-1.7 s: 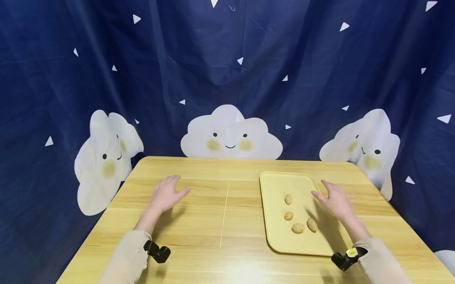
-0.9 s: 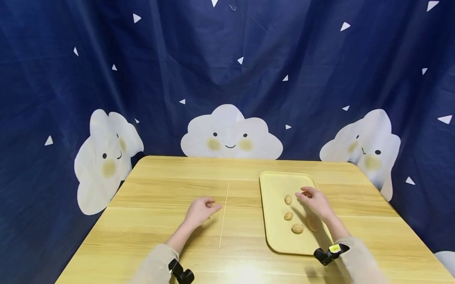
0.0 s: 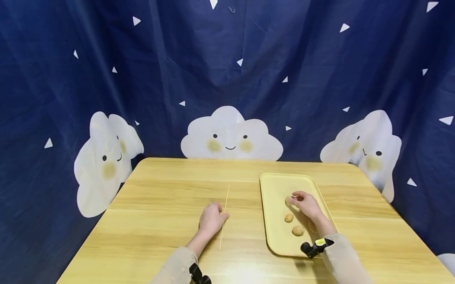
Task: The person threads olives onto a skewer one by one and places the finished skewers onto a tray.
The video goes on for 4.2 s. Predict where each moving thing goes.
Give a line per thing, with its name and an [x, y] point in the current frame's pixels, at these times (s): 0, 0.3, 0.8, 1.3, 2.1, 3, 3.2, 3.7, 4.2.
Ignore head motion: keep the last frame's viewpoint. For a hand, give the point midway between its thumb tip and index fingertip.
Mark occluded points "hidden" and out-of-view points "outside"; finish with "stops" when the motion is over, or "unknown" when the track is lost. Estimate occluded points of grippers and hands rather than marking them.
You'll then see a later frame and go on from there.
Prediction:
thin wooden skewer: [225, 215] [224, 213] [225, 213] [220, 209] [218, 205] [225, 211] stops
tan olive: [289, 201] [288, 202] [289, 201] [290, 201] [283, 199] [272, 207] [269, 208] [264, 209] [264, 210]
left hand: [224, 215] [222, 216] [219, 218] [218, 212] [209, 212] [210, 219] stops
right hand: [290, 198] [288, 200] [288, 201] [290, 200] [282, 199] [269, 209] [265, 211] [261, 211] [262, 212]

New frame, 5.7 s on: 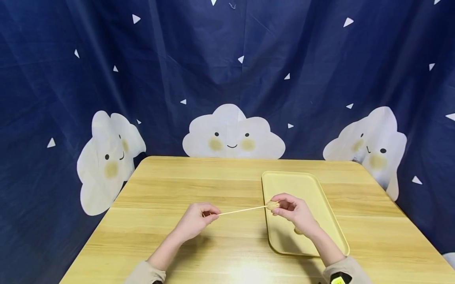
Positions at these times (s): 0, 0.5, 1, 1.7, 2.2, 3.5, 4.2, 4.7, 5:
thin wooden skewer: [237, 211] [238, 205] [239, 204] [242, 201] [247, 202] [257, 204] [257, 204] [264, 206] [262, 208]
tan olive: [272, 205] [279, 198] [278, 197] [270, 195] [269, 197] [257, 204] [250, 205] [242, 209] [242, 209]
left hand: [218, 217] [212, 212] [211, 211] [210, 209] [216, 210] [226, 210] [226, 210] [233, 212] [234, 213]
right hand: [271, 208] [280, 199] [278, 197] [270, 197] [269, 198] [257, 206] [250, 206] [240, 210] [241, 211]

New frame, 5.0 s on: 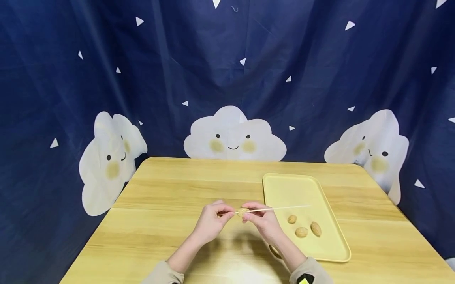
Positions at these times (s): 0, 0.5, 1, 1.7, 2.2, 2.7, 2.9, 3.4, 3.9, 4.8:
thin wooden skewer: [263, 210] [262, 209] [262, 209] [264, 206] [253, 202] [249, 203] stops
tan olive: [243, 211] [243, 210] [244, 211] [246, 210] [235, 208] [231, 208] stops
tan olive: [291, 219] [291, 219] [291, 219] [291, 219] [291, 219] [291, 219] [291, 219] [292, 219] [292, 217] [290, 207]
left hand: [234, 215] [233, 214] [233, 215] [236, 214] [226, 212] [222, 212] stops
right hand: [241, 213] [241, 212] [242, 212] [253, 210] [286, 203] [298, 205] [294, 210] [290, 219] [291, 216] [289, 207]

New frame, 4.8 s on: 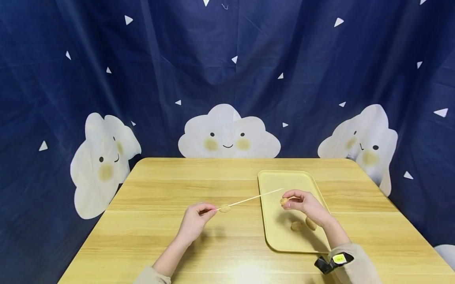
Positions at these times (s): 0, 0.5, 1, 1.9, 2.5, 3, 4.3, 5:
thin wooden skewer: [242, 201] [240, 202] [238, 205] [237, 209] [238, 209] [240, 209] [241, 208] [242, 207]
tan olive: [284, 202] [278, 201] [278, 199] [281, 199] [280, 201] [280, 201] [276, 198] [274, 199]
right hand: [284, 203] [278, 202] [278, 200] [280, 200] [277, 201] [276, 203] [272, 200] [270, 201]

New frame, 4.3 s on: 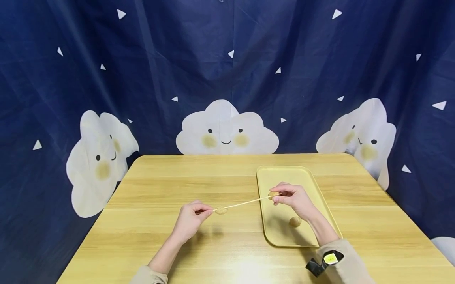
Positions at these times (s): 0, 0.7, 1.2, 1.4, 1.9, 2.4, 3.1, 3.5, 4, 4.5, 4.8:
tan olive: [274, 195] [272, 196] [270, 197] [268, 196] [266, 196] [265, 197] [263, 199] [262, 199] [258, 200] stops
right hand: [270, 196] [268, 197] [266, 198] [264, 198] [263, 198] [261, 199] [260, 200] [258, 200] [255, 202] [252, 203] [251, 203]

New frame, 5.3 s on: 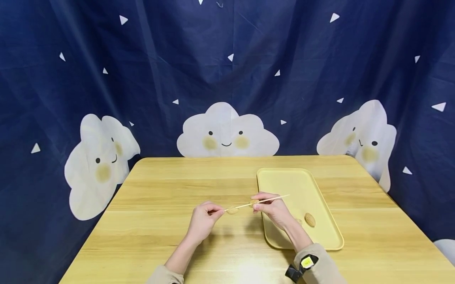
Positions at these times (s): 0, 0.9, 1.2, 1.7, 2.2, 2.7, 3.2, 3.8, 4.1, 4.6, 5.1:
tan olive: [255, 203] [251, 203] [250, 203] [250, 206] [252, 206] [251, 205] [248, 203] [247, 204] [247, 206] stops
right hand: [251, 204] [248, 205] [247, 205] [247, 208] [248, 208] [251, 208] [266, 204] [290, 208] [297, 214] [293, 221] [290, 219]

